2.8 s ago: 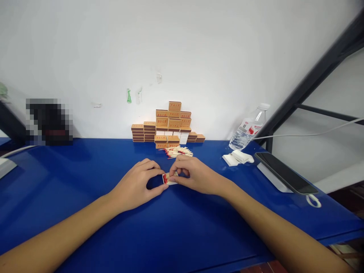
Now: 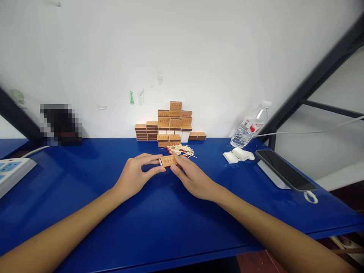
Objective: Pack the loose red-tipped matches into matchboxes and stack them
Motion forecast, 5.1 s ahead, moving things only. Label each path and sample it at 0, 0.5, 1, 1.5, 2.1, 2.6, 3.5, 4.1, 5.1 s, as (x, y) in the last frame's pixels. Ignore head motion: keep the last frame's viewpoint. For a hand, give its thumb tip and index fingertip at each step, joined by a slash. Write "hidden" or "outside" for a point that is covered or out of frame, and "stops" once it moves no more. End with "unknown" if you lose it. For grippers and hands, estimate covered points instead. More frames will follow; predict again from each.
orange matchbox sleeve: (168, 161) (166, 158) (172, 157) (178, 160) (175, 163) (137, 125) (139, 123) stops
white matchbox tray: (231, 158) (231, 158) (231, 158) (231, 158) (231, 158) (231, 158) (231, 158) (231, 158) (177, 178)
left hand: (165, 168)/(164, 157) (161, 163)/(166, 151) (169, 159)/(172, 151) (173, 159)/(173, 153) (169, 158)/(169, 154) (131, 121)/(130, 123) (142, 126)/(134, 124) (156, 163)/(157, 162) (170, 186)/(168, 166)
right hand: (171, 166)/(164, 158) (171, 168)/(168, 148) (171, 166)/(174, 156) (170, 166)/(170, 157) (167, 171)/(170, 150) (175, 161)/(177, 160) (179, 158)/(181, 163) (208, 135)/(208, 137) (183, 180)/(184, 183)

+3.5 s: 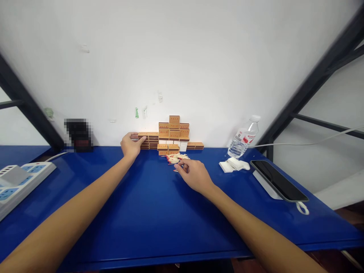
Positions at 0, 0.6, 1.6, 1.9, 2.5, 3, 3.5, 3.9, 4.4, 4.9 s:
white matchbox tray: (226, 167) (226, 167) (171, 184) (164, 184) (165, 184) (165, 184) (164, 177) stops
bunch of red-tipped matches: hidden hidden hidden (173, 161) (176, 164) (177, 166) (167, 175) (167, 177) stops
left hand: (145, 137)/(138, 134) (156, 170)/(157, 169) (167, 191)/(166, 173) (165, 192)/(164, 183) (164, 191)/(166, 178) (164, 189)/(165, 179) (163, 182)/(160, 176) stops
right hand: (176, 166)/(178, 171) (205, 145)/(206, 147) (179, 187)/(180, 189) (173, 164)/(173, 162) (176, 166)/(179, 165) (176, 165)/(181, 167) (169, 176)/(171, 176) (174, 174)/(175, 175) (172, 176)/(173, 178) (173, 182)/(172, 180)

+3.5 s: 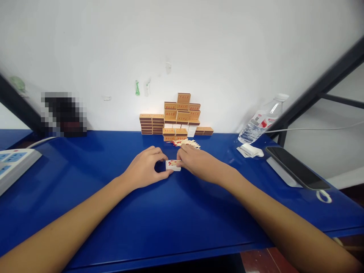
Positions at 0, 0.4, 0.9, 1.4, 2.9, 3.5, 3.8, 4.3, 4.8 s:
right hand: (177, 163)/(179, 164) (184, 161)/(185, 162) (182, 164)/(182, 166) (183, 170)/(182, 168) (180, 164)/(180, 166) (181, 164)/(178, 167) (179, 166)/(177, 167) stops

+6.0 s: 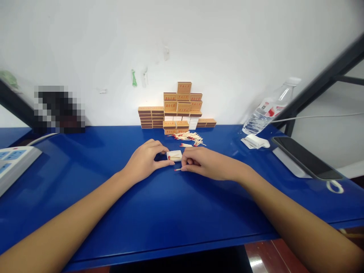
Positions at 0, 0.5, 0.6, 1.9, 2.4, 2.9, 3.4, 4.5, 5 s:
single red-tipped match: (179, 170) (178, 161) hidden hidden hidden hidden hidden hidden hidden
bunch of red-tipped matches: (186, 146) hidden hidden (185, 145) (184, 148) (184, 149) (183, 148) (177, 159) (178, 159)
right hand: (183, 166)/(186, 169) (183, 159)/(181, 161) (183, 161)/(183, 163) (187, 146)/(187, 147) (184, 147)/(186, 149) (183, 148)/(187, 151) (183, 150)/(187, 148) (181, 156)/(182, 158) (183, 156)/(184, 159)

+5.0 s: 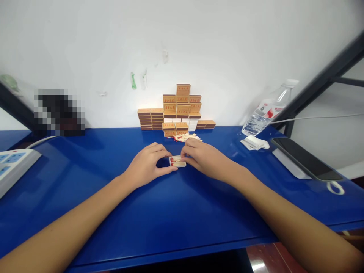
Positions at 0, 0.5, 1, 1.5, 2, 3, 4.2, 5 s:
white matchbox tray: (177, 162) (177, 161) (178, 161) (174, 154) (177, 159) (178, 163) stops
single red-tipped match: hidden hidden hidden (197, 153) (177, 159) hidden hidden hidden
bunch of red-tipped matches: hidden hidden hidden hidden hidden (199, 145) (197, 150) (194, 151)
left hand: (177, 169)/(172, 159) (178, 169)/(174, 159) (177, 169)/(173, 159) (174, 161)/(169, 154) (176, 166)/(172, 158) (177, 169)/(174, 161) stops
right hand: (183, 158)/(183, 160) (182, 158)/(181, 161) (182, 161)/(181, 163) (200, 149)/(198, 148) (185, 155)/(185, 158) (204, 144)/(204, 145) (206, 147)/(207, 150) (201, 154)/(203, 152)

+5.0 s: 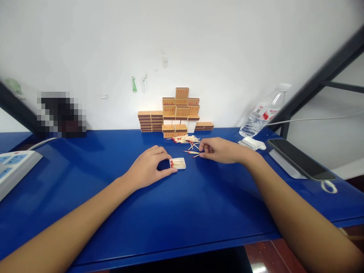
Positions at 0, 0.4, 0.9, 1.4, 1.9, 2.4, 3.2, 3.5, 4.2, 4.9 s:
white matchbox tray: (177, 164) (177, 163) (178, 165) (178, 165) (178, 163) (176, 162) (176, 163) (176, 162) (176, 163) (172, 156)
bunch of red-tipped matches: (193, 152) (188, 154) (178, 163) (177, 164) hidden hidden hidden hidden hidden hidden
single red-tipped match: hidden hidden hidden hidden (186, 152) (183, 152) (188, 147) (176, 161) (176, 162) hidden
left hand: (177, 169)/(174, 162) (177, 169)/(173, 162) (178, 170)/(174, 162) (178, 171)/(174, 163) (177, 170)/(173, 161) (175, 167)/(171, 159) (176, 168)/(172, 161) (176, 167)/(172, 160) (177, 169)/(173, 161) (171, 161)/(167, 155)
right hand: (200, 155)/(202, 154) (193, 154)/(197, 157) (182, 161)/(186, 164) (181, 163)/(183, 165) (189, 151)/(187, 153) (187, 152)/(188, 156) (193, 145)/(191, 148) (182, 156)/(182, 159) (180, 162)/(182, 163) (215, 128)/(216, 131)

